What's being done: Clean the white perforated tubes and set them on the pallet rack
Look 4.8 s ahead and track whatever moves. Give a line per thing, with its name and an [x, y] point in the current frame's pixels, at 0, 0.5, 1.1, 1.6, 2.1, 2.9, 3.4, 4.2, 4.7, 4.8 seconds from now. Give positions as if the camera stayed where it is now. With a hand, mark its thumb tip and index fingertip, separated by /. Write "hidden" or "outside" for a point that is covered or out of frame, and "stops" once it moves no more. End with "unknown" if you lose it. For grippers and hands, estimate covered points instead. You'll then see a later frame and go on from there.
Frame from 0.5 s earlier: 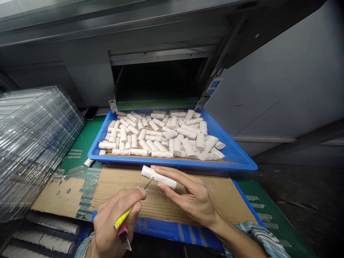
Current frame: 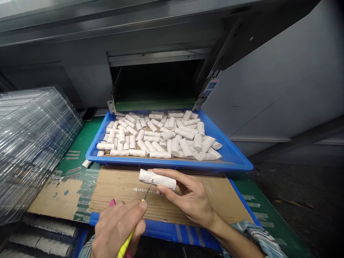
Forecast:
white perforated tube: [157, 179] [159, 179] [157, 180] [161, 176] [162, 178] [160, 181] [154, 184] [150, 189] stops
yellow-handled needle tool: [131, 234] [130, 239] [122, 219] [120, 181] [122, 180] hidden hidden hidden [107, 188] [107, 188]
pink utility knife: [119, 226] [118, 227] [118, 237] [111, 187] [101, 192] [131, 178] [124, 187] [121, 192] [131, 197] [131, 197]
left hand: [136, 215]/[144, 206] [136, 222]/[144, 211] [131, 211]/[139, 202] [118, 183]/[118, 183] [105, 186]/[119, 174] [135, 179]/[139, 176] [139, 186]/[139, 192] [153, 197]/[136, 194] [148, 196]/[151, 180] [148, 197]/[150, 179]
right hand: [158, 185]/[154, 171] [159, 186]/[154, 171] [158, 185]/[153, 171] [162, 182]/[155, 168] [166, 182]/[155, 169] [161, 190]/[153, 174] [156, 188]/[151, 176] [155, 191]/[147, 180] [156, 196]/[149, 181] [157, 196]/[150, 179]

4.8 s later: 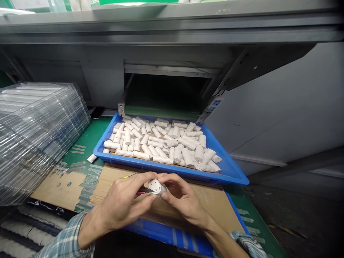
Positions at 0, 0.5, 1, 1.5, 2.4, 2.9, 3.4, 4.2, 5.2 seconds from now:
white perforated tube: [156, 186] [157, 189] [158, 191] [158, 191] [159, 190] [158, 189] [157, 189] [165, 179] [155, 191]
pink utility knife: [138, 192] [130, 189] [131, 193] [139, 195] [132, 192] [129, 193] [127, 192] [136, 200] [128, 193]
left hand: [153, 195]/[157, 178] [158, 195]/[143, 195] [157, 196]/[146, 200] [157, 197]/[157, 185] [148, 191]/[156, 181] [147, 190]/[155, 181] [145, 188]/[154, 181] [152, 194]/[148, 183] [155, 198]/[138, 197]
right hand: [161, 194]/[157, 178] [160, 195]/[155, 181] [159, 192]/[158, 183] [158, 193]/[160, 184] [160, 191]/[158, 182] [160, 191]/[158, 182] [160, 191]/[157, 182] [166, 181]/[158, 166] [154, 197]/[151, 183]

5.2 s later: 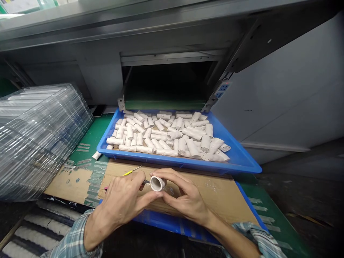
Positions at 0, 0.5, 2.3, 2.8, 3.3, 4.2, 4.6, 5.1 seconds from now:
white perforated tube: [157, 183] [156, 184] outside hidden hidden hidden hidden hidden
white perforated tube: hidden hidden hidden hidden [153, 147] [163, 155] [166, 155] [165, 158]
pink utility knife: [131, 186] [130, 188] hidden hidden [106, 193] [136, 159] [136, 160] [138, 162]
left hand: [159, 190]/[142, 190] [158, 190]/[142, 194] [19, 257]/[14, 255] unknown

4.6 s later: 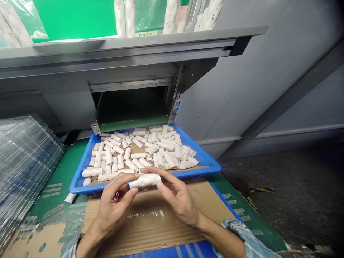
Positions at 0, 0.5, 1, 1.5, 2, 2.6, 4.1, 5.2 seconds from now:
left hand: [136, 188]/[137, 177] [138, 190]/[140, 178] [140, 193]/[142, 180] [138, 190]/[140, 180] [129, 184]/[131, 179] [143, 191]/[137, 176] [133, 186]/[136, 176] [135, 191]/[135, 179]
right hand: [157, 183]/[147, 170] [159, 187]/[145, 176] [159, 187]/[148, 183] [158, 188]/[146, 179] [153, 187]/[149, 173] [152, 190]/[147, 178] [149, 192]/[147, 171] [152, 191]/[150, 167]

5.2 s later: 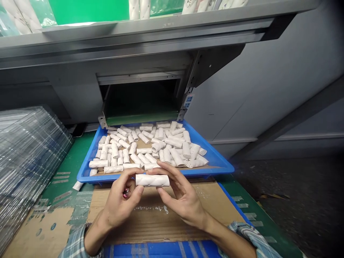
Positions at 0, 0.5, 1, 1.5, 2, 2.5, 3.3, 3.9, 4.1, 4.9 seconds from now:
white perforated tube: [152, 180] [152, 184] [150, 197] [149, 204] [149, 206] [148, 203] [152, 199] [150, 201] stops
pink utility knife: [126, 193] [127, 191] [122, 198] [118, 202] [118, 203] [116, 206] [121, 208] [130, 209] [123, 209] [125, 213]
left hand: [141, 185]/[141, 173] [138, 193]/[137, 186] [148, 207]/[137, 198] [152, 215]/[135, 207] [149, 217]/[136, 206] [145, 212]/[136, 205] [134, 204]/[142, 193] [148, 207]/[149, 193] [134, 205]/[142, 186] [139, 208]/[147, 191]
right hand: [158, 187]/[157, 163] [152, 190]/[147, 176] [155, 202]/[144, 187] [155, 208]/[140, 195] [156, 211]/[141, 196] [152, 205]/[144, 194] [153, 200]/[149, 191] [152, 211]/[150, 195] [151, 207]/[147, 191] [152, 201]/[148, 192]

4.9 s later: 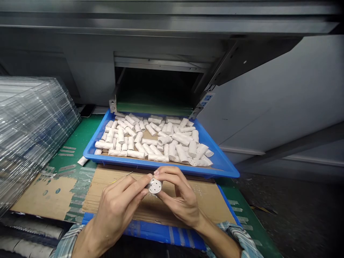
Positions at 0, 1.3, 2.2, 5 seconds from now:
white perforated tube: [155, 186] [153, 185] [159, 180] hidden
pink utility knife: [129, 191] [126, 191] [144, 193] hidden
left hand: [143, 189]/[153, 176] [142, 189]/[149, 176] [151, 191]/[152, 189] outside
right hand: [155, 186]/[154, 177] [154, 185]/[152, 176] [163, 180]/[158, 182] unknown

